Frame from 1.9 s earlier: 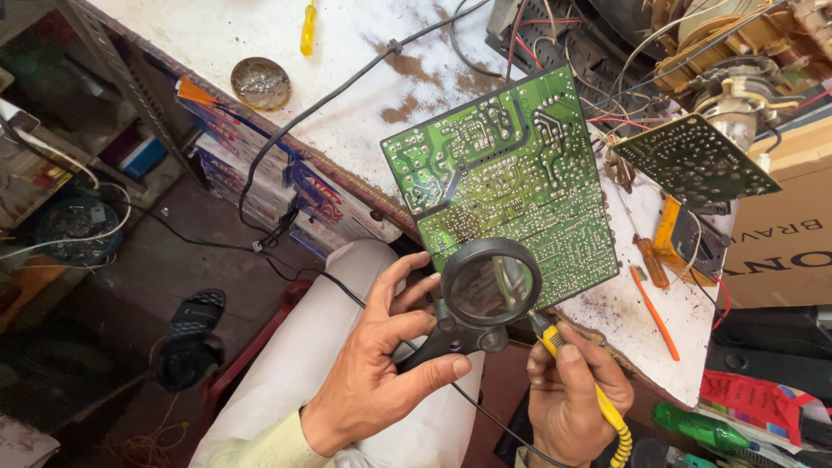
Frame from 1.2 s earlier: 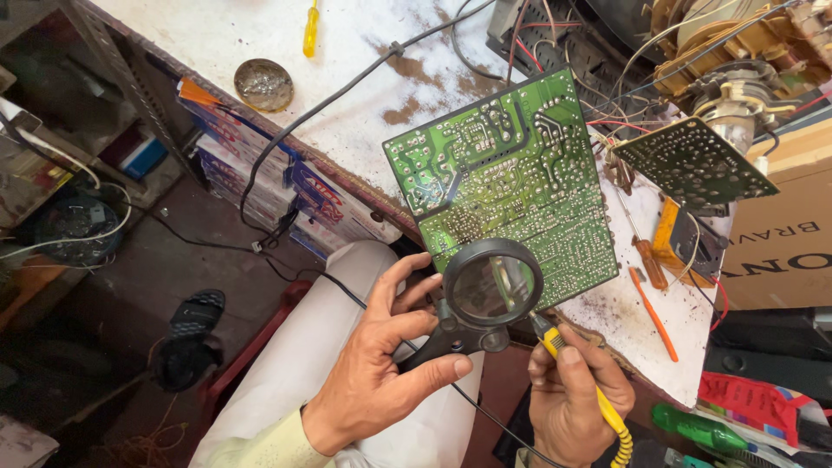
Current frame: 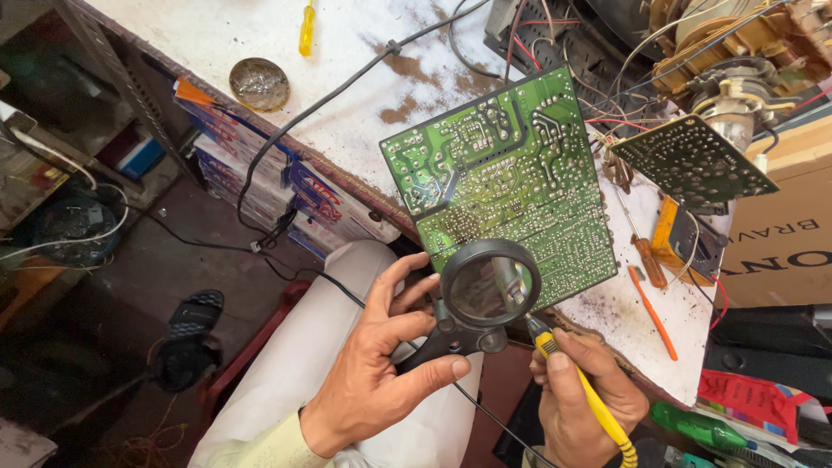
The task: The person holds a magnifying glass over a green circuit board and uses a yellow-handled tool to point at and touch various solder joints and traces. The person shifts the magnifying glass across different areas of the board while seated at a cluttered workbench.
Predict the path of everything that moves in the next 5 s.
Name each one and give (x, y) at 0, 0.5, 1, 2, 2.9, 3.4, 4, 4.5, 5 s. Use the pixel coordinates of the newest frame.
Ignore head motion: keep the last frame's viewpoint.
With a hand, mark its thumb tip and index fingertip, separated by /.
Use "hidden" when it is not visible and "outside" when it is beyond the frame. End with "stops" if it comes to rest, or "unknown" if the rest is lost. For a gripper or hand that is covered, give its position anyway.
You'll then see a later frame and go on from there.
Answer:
black magnifying glass: (474, 312) (475, 312) (477, 311) (416, 300) (407, 301) (402, 305) (404, 307) (405, 308) (475, 309)
yellow-handled soldering iron: (550, 348) (568, 351) (556, 346) (685, 434) (669, 417) (678, 419) (665, 404) (668, 397) (594, 390)
left hand: (462, 372)/(465, 330) (463, 371)/(465, 331) (463, 371)/(466, 329) (435, 342)/(429, 275) (423, 348)/(416, 280) (418, 354)/(418, 290) (417, 359)/(413, 296) (408, 361)/(407, 295) (462, 367)/(449, 341)
right hand: (558, 358)/(562, 337) (579, 360)/(578, 338) (571, 352)/(565, 331) (696, 444)/(700, 432) (679, 427)/(682, 415) (691, 430)/(690, 420) (677, 413)/(677, 406) (682, 406)/(681, 399) (604, 397)/(599, 383)

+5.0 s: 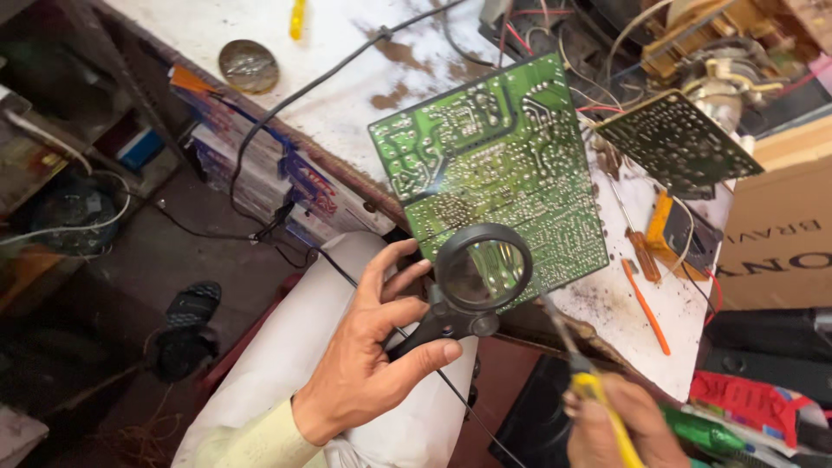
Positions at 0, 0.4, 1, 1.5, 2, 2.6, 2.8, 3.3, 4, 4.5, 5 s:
yellow-handled soldering iron: (588, 385) (536, 355) (523, 345) (513, 351) (515, 351) (556, 352) (549, 345) (550, 340) (552, 340) (543, 348) (535, 348)
right hand: (597, 391)/(593, 378) (528, 372)/(544, 354) (516, 363)/(527, 340) (500, 373)/(497, 351) (504, 372)/(502, 351) (567, 363)/(578, 345) (562, 361)/(565, 340) (562, 352)/(563, 333) (566, 353)/(568, 336) (556, 362)/(562, 342) (548, 362)/(552, 342)

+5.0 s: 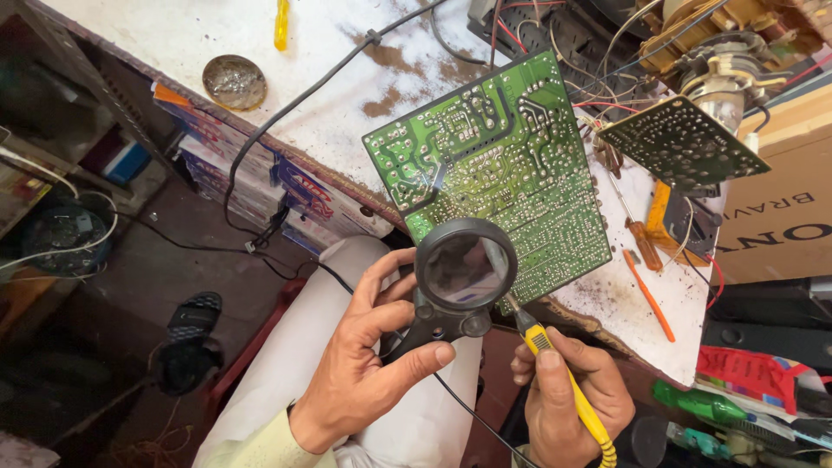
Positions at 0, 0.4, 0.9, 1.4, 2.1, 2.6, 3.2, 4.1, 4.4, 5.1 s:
yellow-handled soldering iron: (539, 343) (546, 343) (535, 345) (531, 344) (512, 355) (506, 356) (524, 358) (538, 346) (534, 346) (547, 352)
right hand: (553, 356)/(555, 336) (561, 358)/(563, 338) (550, 360)/(552, 341) (547, 358)/(547, 340) (518, 370)/(527, 351) (511, 369)/(523, 352) (529, 369)/(541, 352) (553, 360)/(555, 346) (548, 360)/(551, 342) (561, 366)/(564, 349)

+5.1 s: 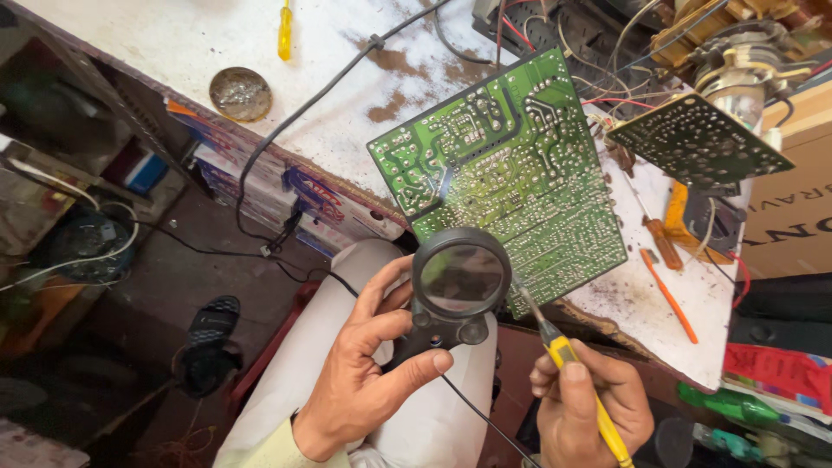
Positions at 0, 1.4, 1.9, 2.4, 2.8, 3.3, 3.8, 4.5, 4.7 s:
black magnifying glass: (451, 307) (452, 278) (467, 270) (475, 268) (481, 269) (473, 258) (484, 279) (499, 290) (501, 293)
yellow-handled soldering iron: (563, 354) (582, 357) (600, 354) (626, 365) (623, 364) (613, 367) (603, 365) (599, 372) (598, 373)
left hand: (444, 364)/(444, 340) (451, 340)/(450, 307) (466, 329)/(441, 310) (472, 328)/(455, 301) (476, 328)/(464, 298) (474, 319)/(459, 295) (480, 336)/(467, 305) (492, 347)/(479, 315) (492, 350)/(482, 312)
right hand: (578, 369)/(580, 351) (604, 374)/(594, 364) (627, 375)/(612, 364) (665, 397)/(651, 365) (662, 393)/(605, 383) (652, 396)/(623, 365) (637, 392)/(615, 361) (624, 395)/(614, 379) (624, 395)/(611, 377)

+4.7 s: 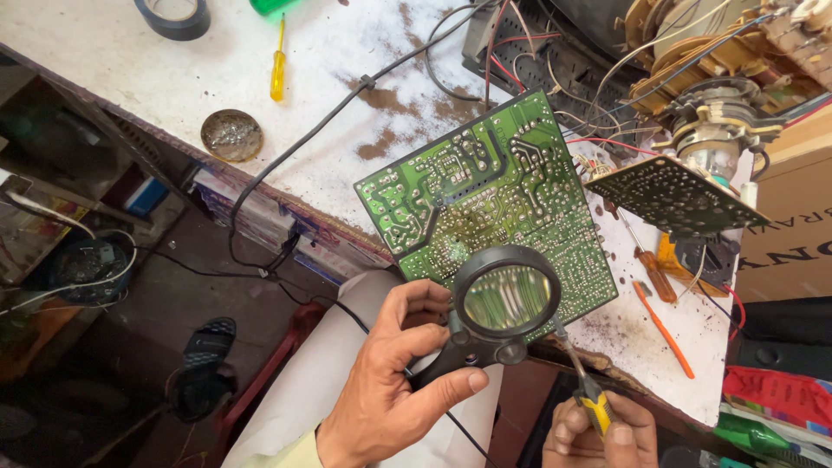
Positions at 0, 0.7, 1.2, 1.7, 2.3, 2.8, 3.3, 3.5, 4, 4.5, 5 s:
black magnifying glass: (491, 328) (502, 316) (507, 316) (509, 317) (502, 305) (504, 306) (488, 285) (490, 287) (491, 288) (495, 284) (462, 333)
left hand: (482, 387)/(473, 347) (494, 374)/(473, 344) (500, 375)/(473, 343) (500, 376)/(476, 346) (496, 365)/(470, 338) (497, 368)/(471, 344) (485, 346)/(465, 323) (486, 347)/(463, 327) (487, 345)/(464, 330) (491, 344)/(465, 324) (458, 391)/(457, 354)
right hand: (621, 428)/(607, 408) (627, 430)/(619, 406) (621, 424)/(615, 402) (619, 423)/(611, 402) (619, 425)/(612, 398) (619, 427)/(615, 396) (622, 426)/(614, 392) (621, 423)/(611, 394) (621, 425)/(610, 396) (622, 421)/(607, 387) (623, 429)/(608, 398)

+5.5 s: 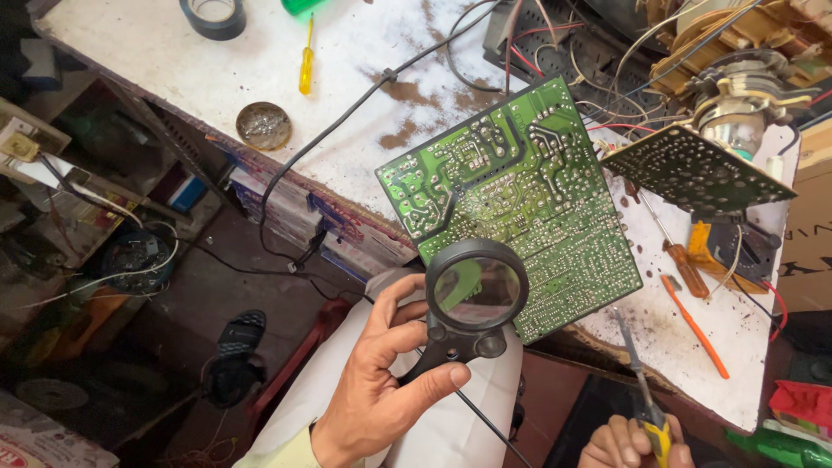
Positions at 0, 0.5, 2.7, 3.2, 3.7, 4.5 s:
black magnifying glass: (467, 321) (458, 324) hidden (379, 257) (200, 250) (94, 287)
yellow-handled soldering iron: (654, 423) (670, 446) outside outside outside (341, 134)
right hand: (689, 445)/(667, 427) outside/(685, 456) outside outside unknown

